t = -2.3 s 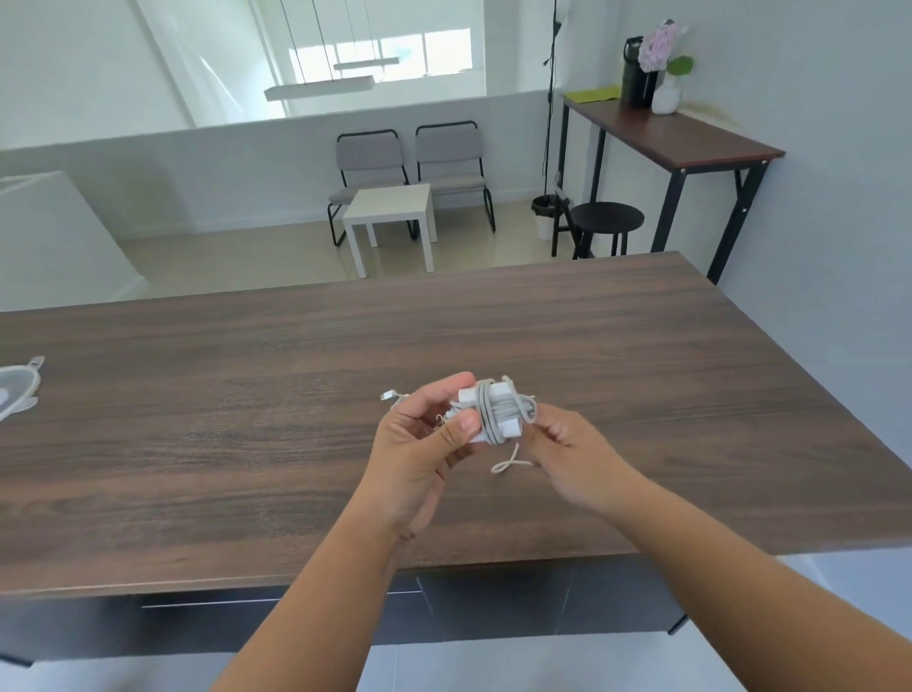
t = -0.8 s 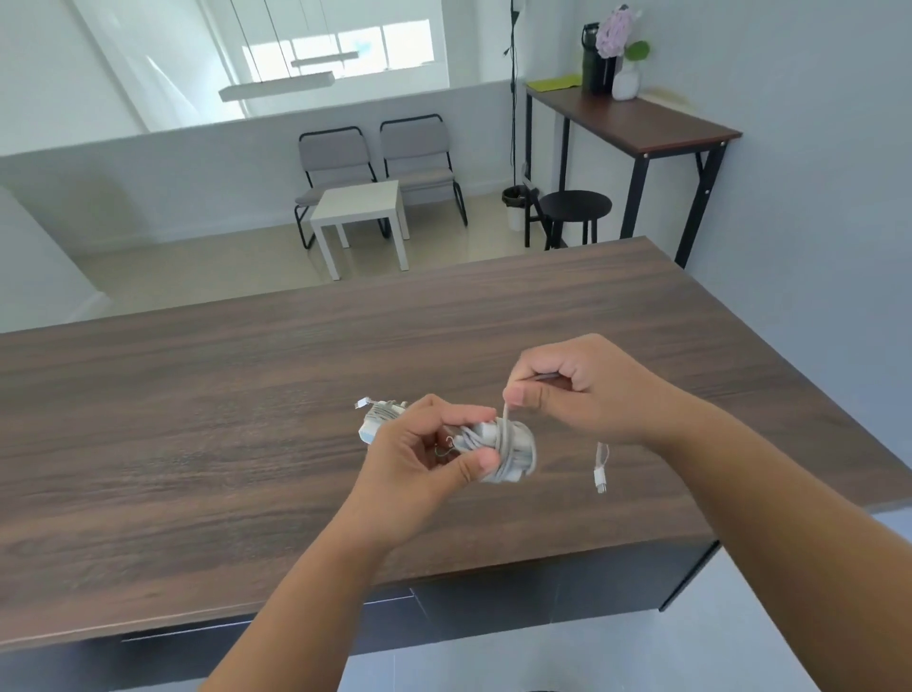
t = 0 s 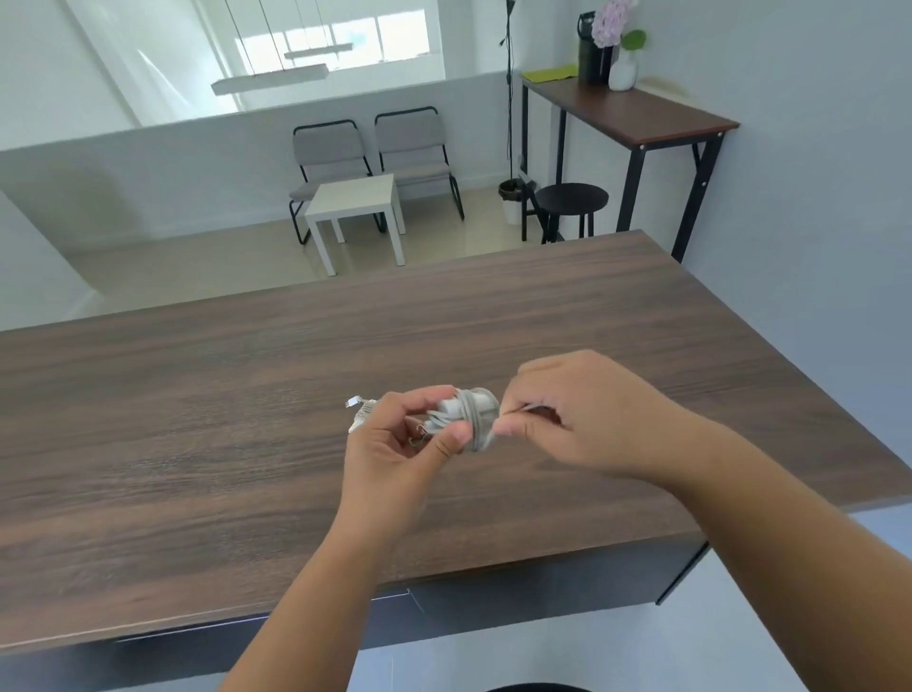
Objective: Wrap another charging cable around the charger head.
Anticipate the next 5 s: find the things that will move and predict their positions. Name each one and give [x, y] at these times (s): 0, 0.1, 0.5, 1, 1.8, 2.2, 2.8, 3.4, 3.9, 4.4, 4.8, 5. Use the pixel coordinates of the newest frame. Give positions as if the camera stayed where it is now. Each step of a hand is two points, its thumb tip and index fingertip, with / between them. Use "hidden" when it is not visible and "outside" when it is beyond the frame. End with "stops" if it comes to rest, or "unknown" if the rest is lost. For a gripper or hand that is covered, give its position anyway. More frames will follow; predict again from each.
white charger with wrapped cable and twist tie: [466, 418] [472, 422] [455, 409] [453, 402] [474, 422] [482, 429] [504, 428] [523, 443] [519, 439] [502, 445] [491, 436] [487, 427]
left hand: [467, 427]/[453, 396] [476, 435]/[461, 402] [476, 441]/[450, 378] [485, 425]/[453, 364] [512, 451]/[485, 386] [493, 459]/[487, 405] [523, 459]/[520, 397] [519, 474]/[543, 424] [551, 472]/[542, 423] [525, 453]/[521, 437] [513, 443]/[518, 436] [520, 445]/[505, 428]
right hand: [490, 420]/[500, 430] [492, 407]/[505, 413] [490, 396]/[489, 398] [499, 412]/[485, 393] [518, 405]/[515, 410] [495, 422]/[506, 429] [521, 428]/[554, 410] [542, 439]/[527, 379] [549, 443]/[534, 401] [537, 434]/[530, 435] [531, 426]/[529, 424] [527, 416]/[518, 416]

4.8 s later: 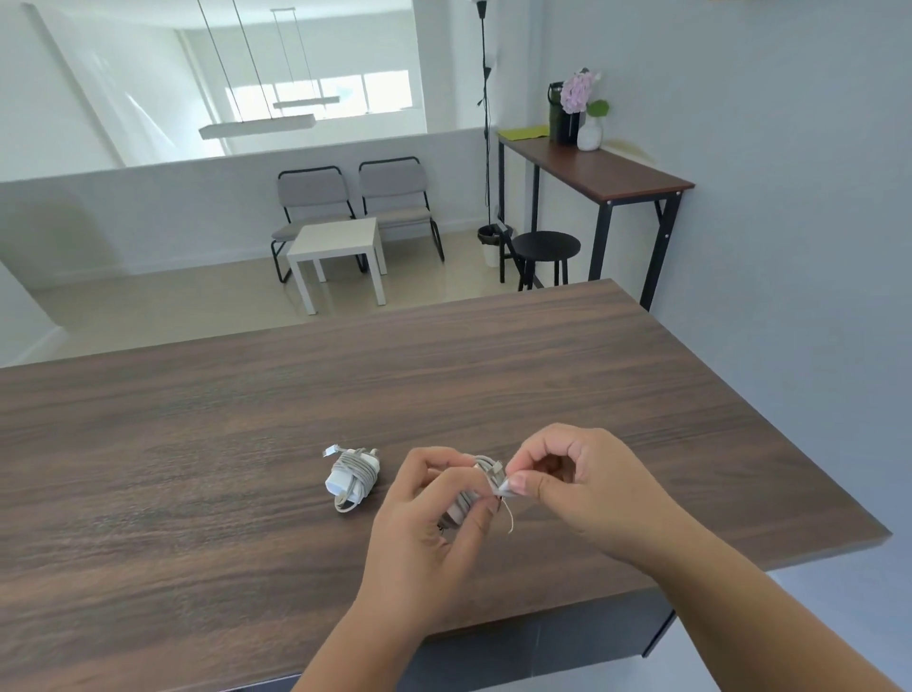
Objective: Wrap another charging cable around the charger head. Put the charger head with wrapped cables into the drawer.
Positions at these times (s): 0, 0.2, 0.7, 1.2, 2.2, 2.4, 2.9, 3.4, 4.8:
white charger with wrapped cable and twist tie: [470, 492] [466, 484] [464, 483] [456, 482] [441, 464] [411, 472] [400, 515] [380, 504] hidden
left hand: [491, 500]/[496, 493] [498, 502]/[484, 485] [492, 498]/[457, 488] [491, 484]/[437, 494] [461, 479]/[415, 476] [429, 486]/[390, 482] [389, 511]/[382, 510] [353, 506]/[366, 503] outside
right hand: [509, 481]/[507, 479] [505, 471]/[496, 471] [502, 425]/[499, 418] [492, 391]/[488, 388] [532, 449]/[498, 431] [501, 460]/[465, 417] [407, 526]/[404, 502] [368, 525]/[392, 493] outside

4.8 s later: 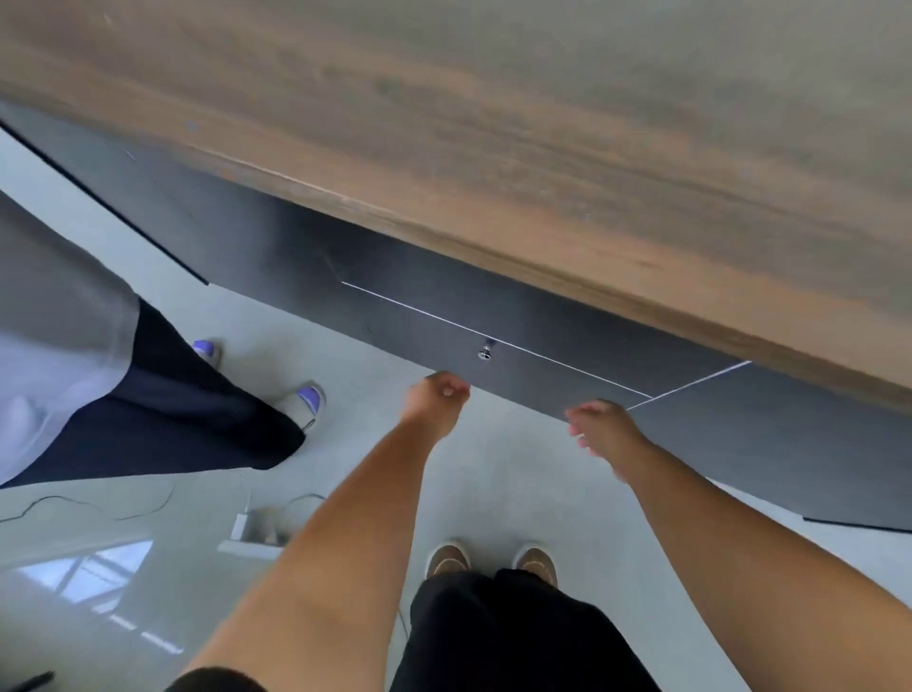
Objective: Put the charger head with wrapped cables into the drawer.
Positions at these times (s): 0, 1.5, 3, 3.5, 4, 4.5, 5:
white charger with wrapped cable and twist tie: hidden hidden outside outside [715, 493] [576, 446] [552, 441]
white charger with wrapped cable: hidden hidden outside outside [595, 452] [498, 422] [535, 426]
dark-fronted drawer with white interior: [484, 358] [458, 405] [448, 403] stops
left hand: [462, 393]/[470, 397] [461, 455]/[458, 445] outside outside [556, 474]/[570, 398] [507, 441]/[499, 403] [531, 447]/[525, 424]
right hand: [569, 416]/[567, 425] [596, 363]/[595, 353] outside outside [694, 527]/[708, 456] [562, 463]/[568, 434] [546, 452]/[556, 432]

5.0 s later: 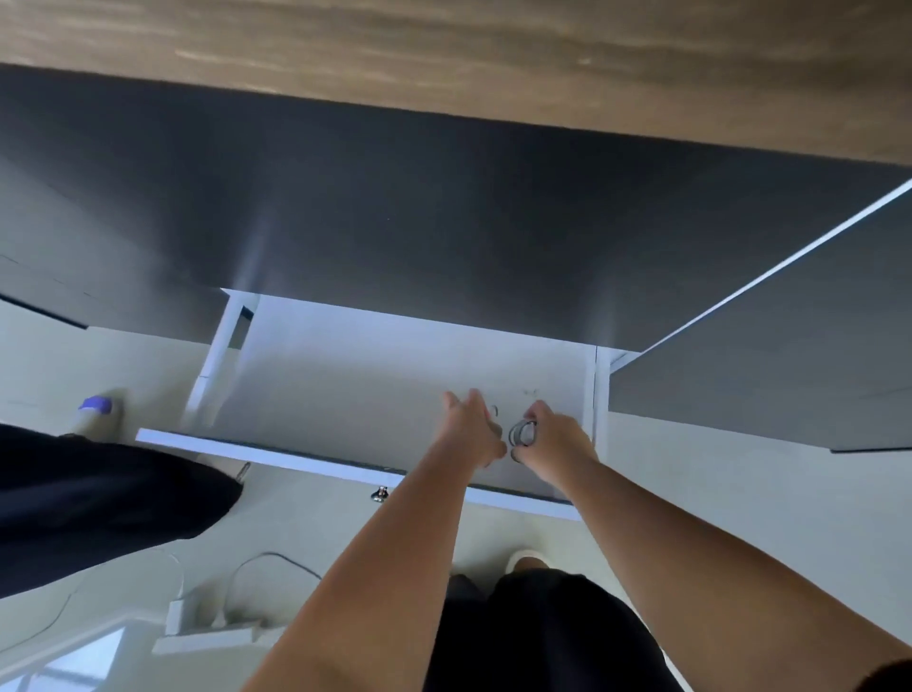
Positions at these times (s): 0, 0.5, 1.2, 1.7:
white charger with wrapped cable and twist tie: [523, 434] [523, 458] [537, 462] [537, 462]
white charger with wrapped cable: [494, 421] [504, 456] [489, 456] [489, 456]
dark-fronted drawer with white interior: [392, 414] [392, 414] [395, 422] [410, 362]
left hand: [497, 447]/[483, 418] [496, 451]/[496, 440] [418, 487]/[427, 482] [434, 390]/[439, 387]
right hand: [519, 450]/[527, 420] [532, 458]/[523, 448] [609, 481]/[603, 491] [664, 408]/[625, 411]

